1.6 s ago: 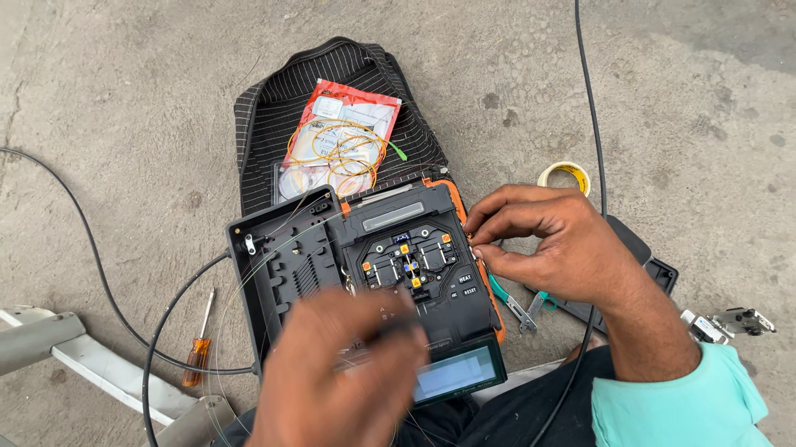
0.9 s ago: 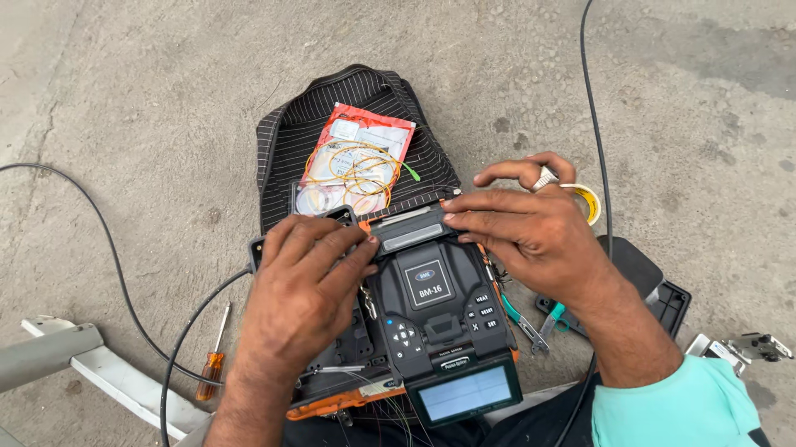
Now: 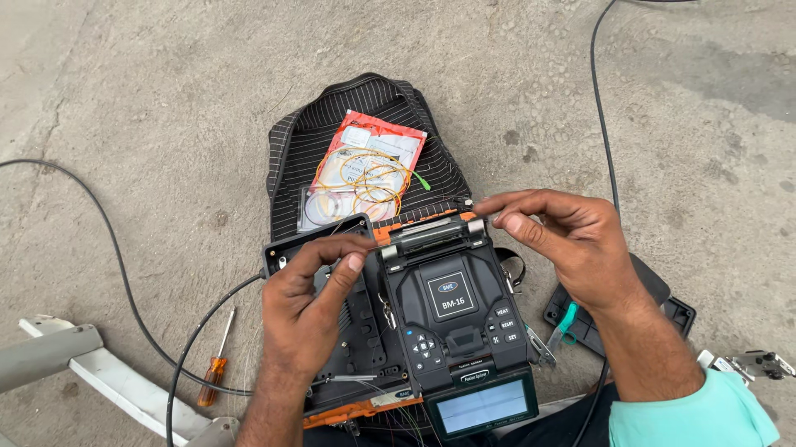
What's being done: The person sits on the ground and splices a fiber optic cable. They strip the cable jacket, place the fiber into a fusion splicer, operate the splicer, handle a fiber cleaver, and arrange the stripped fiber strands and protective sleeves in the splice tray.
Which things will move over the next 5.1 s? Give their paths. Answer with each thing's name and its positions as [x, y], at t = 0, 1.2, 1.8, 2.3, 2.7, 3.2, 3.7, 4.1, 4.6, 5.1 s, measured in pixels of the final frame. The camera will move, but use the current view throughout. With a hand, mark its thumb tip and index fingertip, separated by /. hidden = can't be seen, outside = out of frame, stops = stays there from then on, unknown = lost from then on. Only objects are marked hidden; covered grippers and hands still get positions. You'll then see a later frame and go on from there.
left hand: [357, 260]/[362, 253] [257, 434]/[235, 385] outside outside outside outside/[394, 366] [423, 446]/[396, 356] outside outside outside
right hand: [510, 223]/[498, 219] [704, 258]/[721, 189] outside outside [561, 412]/[537, 375] [590, 404]/[541, 334] [593, 410]/[530, 336] [540, 407]/[533, 342] [517, 404]/[504, 351] [507, 413]/[501, 354]

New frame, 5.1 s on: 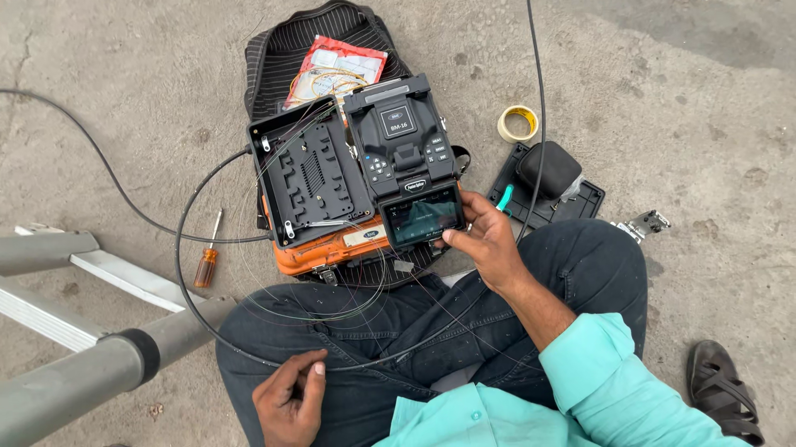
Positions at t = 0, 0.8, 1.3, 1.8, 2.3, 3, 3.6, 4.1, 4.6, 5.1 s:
left hand: [318, 365]/[318, 353] [390, 360]/[377, 344] [407, 384]/[419, 384] [303, 383]/[326, 374] [283, 379]/[259, 361] [350, 222]/[364, 231] [338, 154]/[347, 164] [343, 152]/[349, 145] [340, 155]/[342, 147] [333, 152]/[333, 147]
right hand: [447, 233]/[443, 194] [480, 361]/[474, 347] [443, 415]/[432, 368] [439, 409]/[433, 403] [417, 386]/[398, 369] [408, 397]/[394, 379] [398, 414]/[388, 397] [428, 358]/[400, 338] [411, 115]/[413, 82] [399, 132]/[397, 92]

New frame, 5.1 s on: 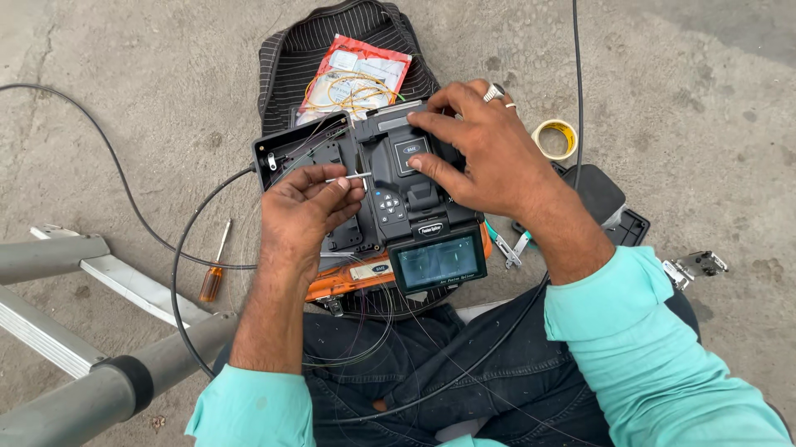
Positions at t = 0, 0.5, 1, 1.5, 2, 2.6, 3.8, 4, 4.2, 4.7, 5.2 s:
black splicer wind cover labeled BM-16: [413, 155] [413, 155] [415, 155] [432, 232] stops
clear protective sleeve on thin fiber: [353, 176] [355, 177] [355, 177] [361, 178] [370, 178] [367, 175] [369, 169] [371, 164] [372, 162] [382, 157] [402, 155]
left hand: [341, 181]/[342, 173] [342, 181]/[345, 172] [344, 182]/[345, 174] [348, 183]/[350, 174] [357, 187]/[359, 177] [353, 185]/[357, 174] [355, 181]/[352, 173] [355, 177]/[354, 170] [354, 174]/[353, 167] [362, 171]/[360, 162] [381, 170]/[381, 156]
right hand: [415, 167]/[415, 120] [413, 166]/[413, 120] [413, 168]/[414, 124] [448, 272]/[398, 126] [405, 195]/[407, 174] [431, 179]/[430, 154] [467, 174]/[459, 141] [454, 179]/[451, 151] [453, 175]/[451, 155] [454, 170]/[454, 159] [445, 169]/[451, 162]

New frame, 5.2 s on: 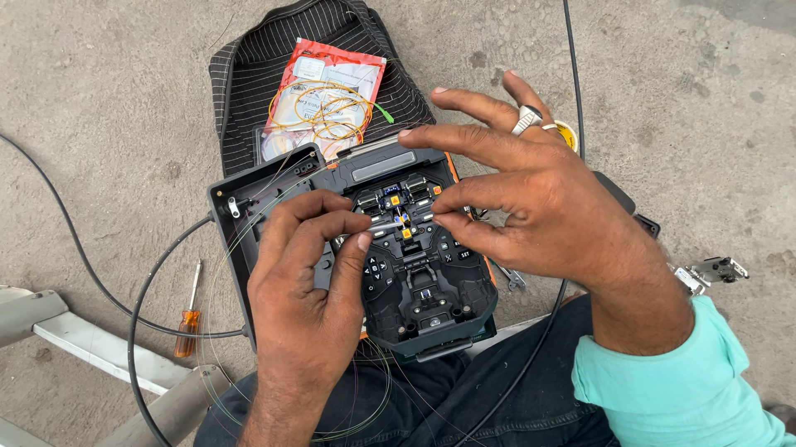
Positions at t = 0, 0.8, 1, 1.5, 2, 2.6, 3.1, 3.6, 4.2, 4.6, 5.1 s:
clear protective sleeve on thin fiber: [386, 226] [400, 226] [399, 222] [406, 200] [409, 194] [398, 195] [382, 164] [382, 164] hidden hidden hidden
left hand: [361, 239]/[359, 223] [376, 237]/[372, 214] [318, 201]/[321, 160] [332, 203]/[336, 170] [317, 194]/[311, 167] [322, 217]/[325, 220] [315, 193]/[317, 199] [317, 194]/[318, 203] [306, 205]/[313, 174] [232, 284]/[231, 248] [268, 400]/[253, 396]
right hand: [439, 228]/[446, 222] [432, 236]/[432, 226] [441, 221]/[437, 205] [445, 200]/[441, 184] [448, 195]/[446, 181] [452, 189]/[448, 176] [450, 146]/[454, 137] [449, 148]/[452, 140] [462, 156]/[440, 141] [484, 155]/[464, 135] outside

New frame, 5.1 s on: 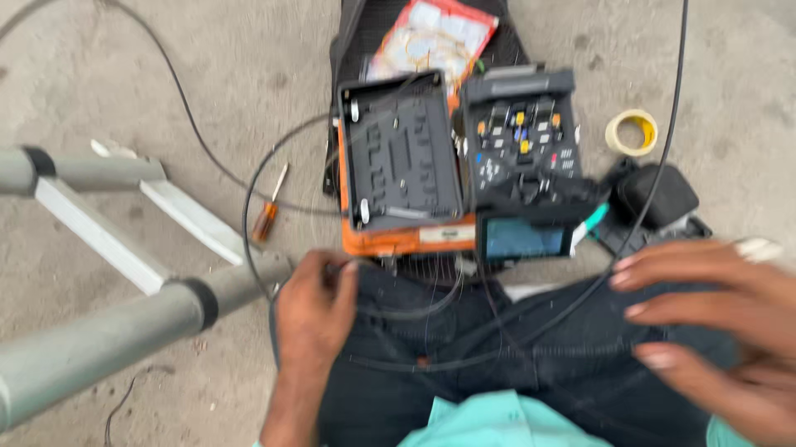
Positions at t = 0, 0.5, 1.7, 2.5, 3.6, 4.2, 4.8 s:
thin pinkish fiber strand: hidden [529, 403] [529, 403] [502, 363] [511, 368] [558, 420] [579, 430]
left hand: [354, 270]/[341, 265] [413, 190]/[396, 180] [290, 230]/[254, 197] [493, 341]/[494, 336] [490, 341]/[496, 343] [498, 362]/[502, 365] [552, 356]/[553, 360]
right hand: [654, 346]/[652, 312] [581, 428]/[579, 408] [524, 365]/[524, 313] [509, 364]/[494, 358] [519, 353]/[502, 355] [604, 364]/[582, 355] [592, 339]/[582, 321]

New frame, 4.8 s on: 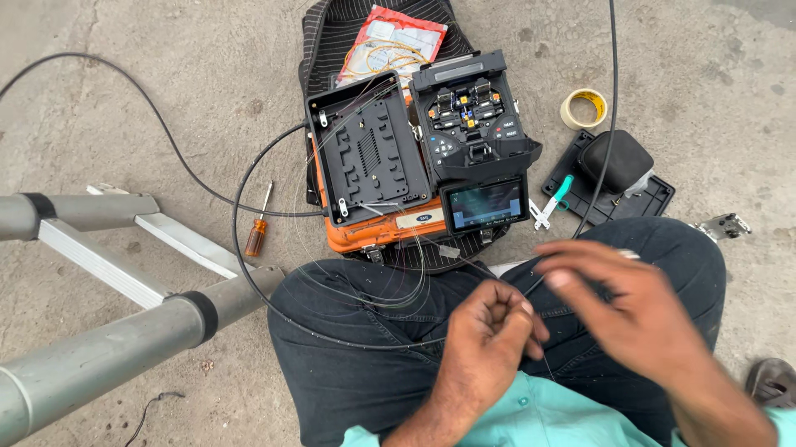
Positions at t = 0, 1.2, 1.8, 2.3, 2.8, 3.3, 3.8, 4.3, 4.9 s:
clear protective splice sleeve: hidden [414, 233] [458, 275] [472, 306] [471, 336] [477, 338] hidden hidden hidden
thin pinkish fiber strand: [539, 348] [521, 305] [521, 323] [519, 348] [624, 387] [572, 377] [613, 330] [655, 374] [642, 346]
dark green-handled fiber stripper: hidden hidden hidden hidden hidden hidden hidden outside [692, 324]
left hand: [526, 307]/[528, 312] [379, 248]/[382, 229] [398, 273]/[403, 243] [476, 334]/[484, 312] [479, 381]/[487, 339] [469, 389]/[477, 382] [504, 407]/[488, 329] [557, 363]/[556, 356] [587, 355]/[587, 348]
right hand: [555, 281]/[546, 269] [541, 315]/[536, 331] [537, 338]/[531, 351] [536, 361]/[533, 375] [678, 414]/[679, 413] [654, 384]/[650, 376] [683, 353]/[679, 349] [763, 376]/[743, 373] [671, 326]/[704, 307]

